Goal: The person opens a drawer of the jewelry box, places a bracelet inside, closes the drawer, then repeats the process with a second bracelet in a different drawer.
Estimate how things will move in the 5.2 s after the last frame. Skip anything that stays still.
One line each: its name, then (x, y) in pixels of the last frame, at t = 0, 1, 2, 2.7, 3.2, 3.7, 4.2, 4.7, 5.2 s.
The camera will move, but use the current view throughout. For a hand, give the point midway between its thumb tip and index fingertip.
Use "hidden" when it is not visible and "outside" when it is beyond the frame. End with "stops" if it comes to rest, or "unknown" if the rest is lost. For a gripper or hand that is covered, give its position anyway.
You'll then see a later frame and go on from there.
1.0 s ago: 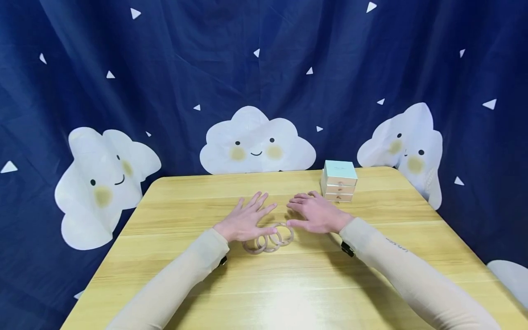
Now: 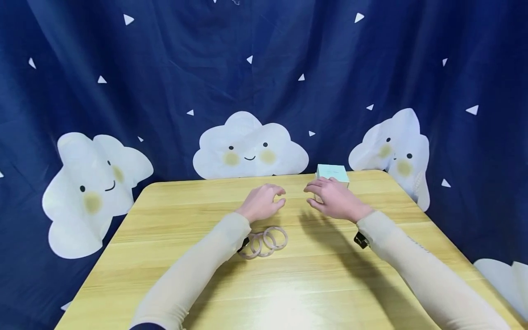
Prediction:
mint green jewelry box with pink drawer: (332, 173) (332, 173) (333, 175) (333, 175) (332, 175) (332, 175) (330, 175) (325, 175) (316, 175)
left hand: (284, 197) (313, 178) (325, 178) (325, 178) (325, 178) (323, 178) (321, 179) (317, 178) (308, 179)
right hand: (305, 196) (333, 182) (342, 180) (339, 180) (339, 179) (338, 179) (336, 180) (332, 179) (324, 180)

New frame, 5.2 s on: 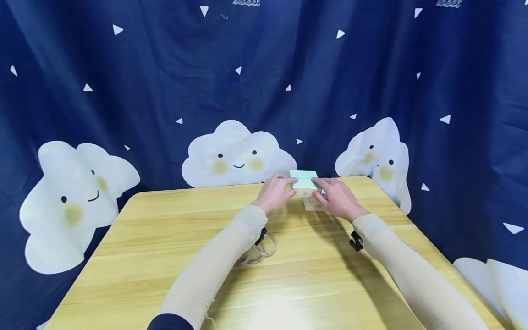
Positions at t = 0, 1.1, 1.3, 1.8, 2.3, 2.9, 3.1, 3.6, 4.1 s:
mint green jewelry box with pink drawer: (304, 181) (283, 185) (279, 185) (268, 189) (262, 192) (255, 198) (254, 200) (253, 203) (250, 206)
left hand: (297, 185) (277, 189) (272, 189) (261, 193) (254, 197) (248, 203) (246, 205) (244, 209) (242, 212)
right hand: (312, 186) (292, 188) (287, 189) (276, 192) (269, 196) (262, 200) (261, 202) (259, 206) (257, 209)

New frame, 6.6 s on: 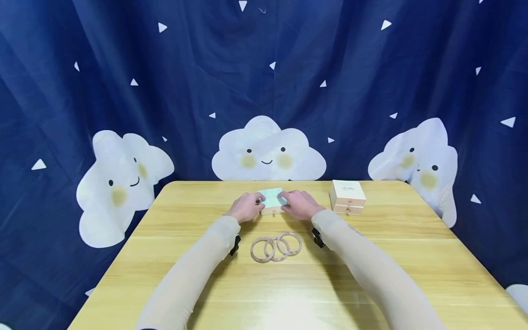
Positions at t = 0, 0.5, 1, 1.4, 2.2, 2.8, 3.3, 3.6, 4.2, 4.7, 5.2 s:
right hand: (278, 203) (278, 203) (282, 206) (283, 211) (277, 217) (277, 218) (276, 216) stops

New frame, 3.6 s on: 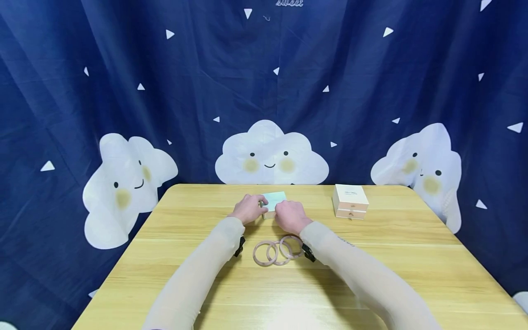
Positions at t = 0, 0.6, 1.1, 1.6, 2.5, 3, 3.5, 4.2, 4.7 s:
right hand: (279, 217) (278, 216) (278, 216) (278, 216) (278, 222) (278, 224) (279, 224) (279, 228) (280, 229)

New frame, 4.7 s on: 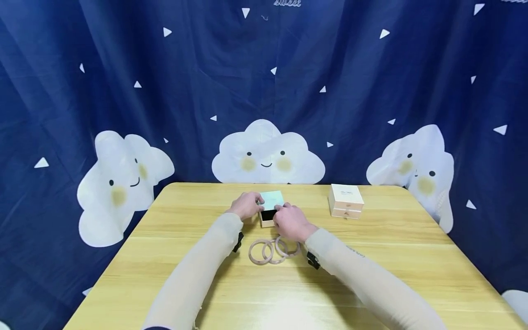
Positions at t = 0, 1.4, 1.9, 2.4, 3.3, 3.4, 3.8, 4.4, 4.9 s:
right hand: (276, 228) (277, 229) (278, 230) (282, 231) (281, 246) stops

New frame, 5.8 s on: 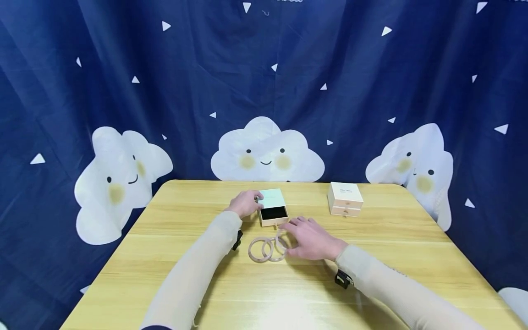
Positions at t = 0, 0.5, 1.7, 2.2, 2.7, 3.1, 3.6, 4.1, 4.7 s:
pale pink bangle bracelet: (285, 240) (283, 232) (279, 220) (276, 219) (273, 216) stops
right hand: (280, 241) (277, 233) (273, 219) (270, 216) (267, 215) (267, 214) (267, 215) (270, 219) (272, 218)

